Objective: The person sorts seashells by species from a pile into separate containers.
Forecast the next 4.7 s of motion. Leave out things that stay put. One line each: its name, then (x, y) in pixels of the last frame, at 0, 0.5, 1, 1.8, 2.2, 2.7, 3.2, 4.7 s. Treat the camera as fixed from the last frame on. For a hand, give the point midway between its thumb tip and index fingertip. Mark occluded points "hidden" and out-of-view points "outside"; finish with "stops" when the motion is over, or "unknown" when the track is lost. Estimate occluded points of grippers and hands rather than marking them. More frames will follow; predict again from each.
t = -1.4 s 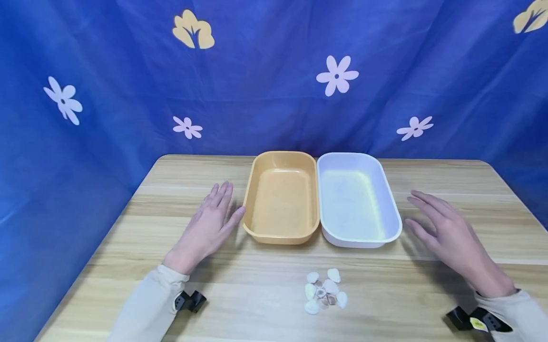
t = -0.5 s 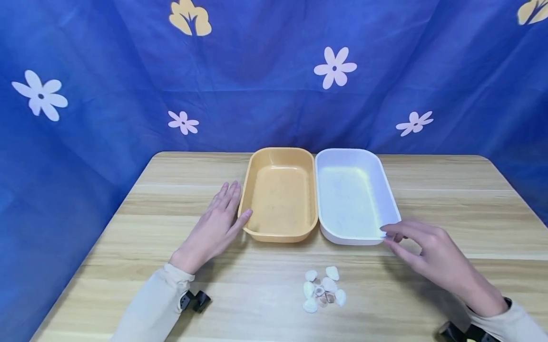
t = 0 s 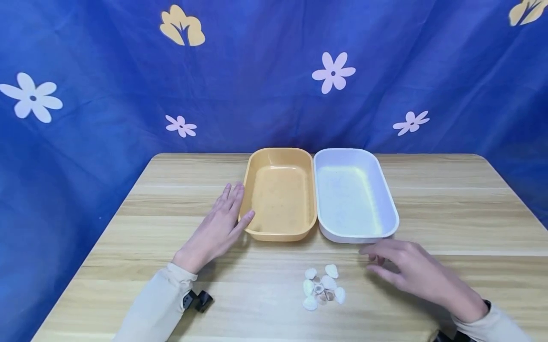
small white ribbed seashell: (340, 295) (340, 295) (340, 295) (341, 297) (340, 290) (319, 262) (307, 231) (290, 197)
right hand: (351, 262) (328, 285) (326, 301) (325, 303) (323, 295) (303, 266) (291, 236) (276, 197)

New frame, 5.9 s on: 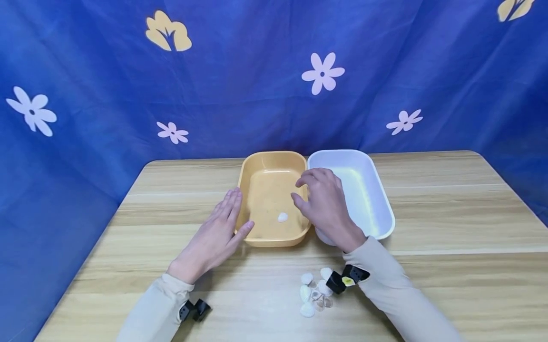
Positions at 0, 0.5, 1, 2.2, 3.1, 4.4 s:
white ribbed seashell: (326, 274) (326, 274) (326, 274) (326, 276) (329, 282) (330, 285)
right hand: (281, 192) (298, 211) (305, 249) (315, 278) (314, 285) (317, 290)

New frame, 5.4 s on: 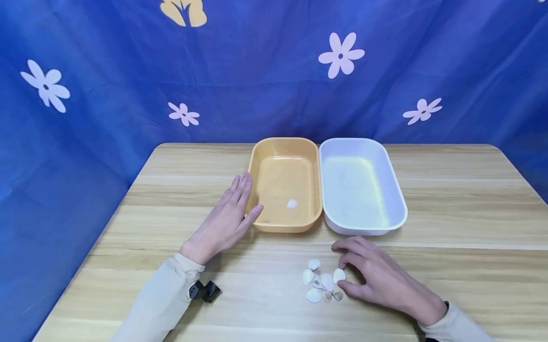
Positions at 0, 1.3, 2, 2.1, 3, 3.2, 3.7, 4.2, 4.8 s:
white ribbed seashell: (339, 276) (337, 278) (315, 242) (311, 234) (279, 202) (272, 201) (264, 198) (269, 191) (273, 201)
right hand: (327, 280) (324, 284) (302, 245) (298, 238) (265, 205) (257, 204) (250, 200) (253, 192) (264, 196)

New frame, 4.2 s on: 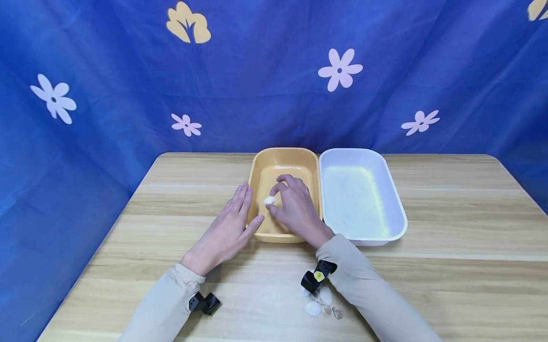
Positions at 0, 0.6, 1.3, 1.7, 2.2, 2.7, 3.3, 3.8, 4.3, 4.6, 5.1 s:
small white rounded seashell: (314, 274) (314, 274) (314, 274) (314, 273) (313, 273) (314, 275) (315, 275) (314, 270) (311, 276) (310, 281) (307, 290)
right hand: (254, 201) (265, 206) (304, 263) (302, 276) (298, 277) (298, 282) (299, 281) (299, 277) (295, 281) (295, 287) (292, 297)

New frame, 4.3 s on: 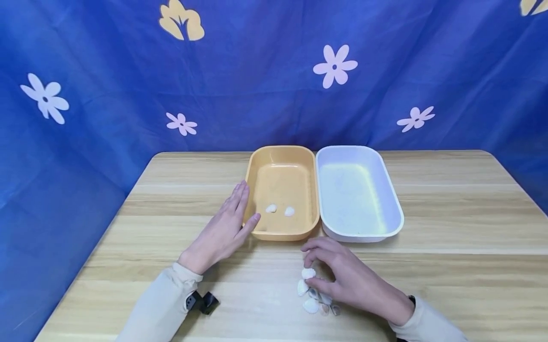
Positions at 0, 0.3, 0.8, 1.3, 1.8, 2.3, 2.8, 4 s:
small white rounded seashell: (308, 274) (307, 278) (304, 288) (303, 269) (295, 246) (292, 226) (281, 207) (277, 193)
right hand: (293, 279) (292, 285) (290, 295) (288, 275) (281, 252) (275, 230) (265, 209) (261, 195)

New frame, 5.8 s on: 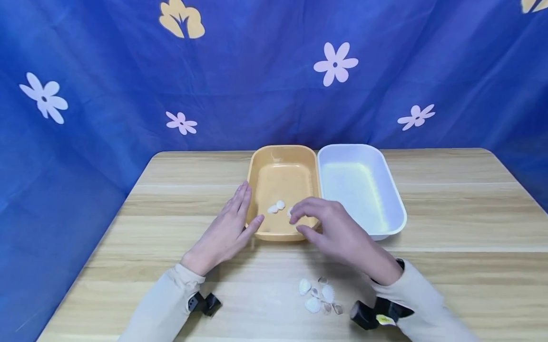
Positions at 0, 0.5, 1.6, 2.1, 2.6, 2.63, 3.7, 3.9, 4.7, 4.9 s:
right hand: (281, 227) (312, 283) (315, 297) (317, 288) (316, 296) (316, 296) (318, 300) (312, 298) (312, 299) (316, 299)

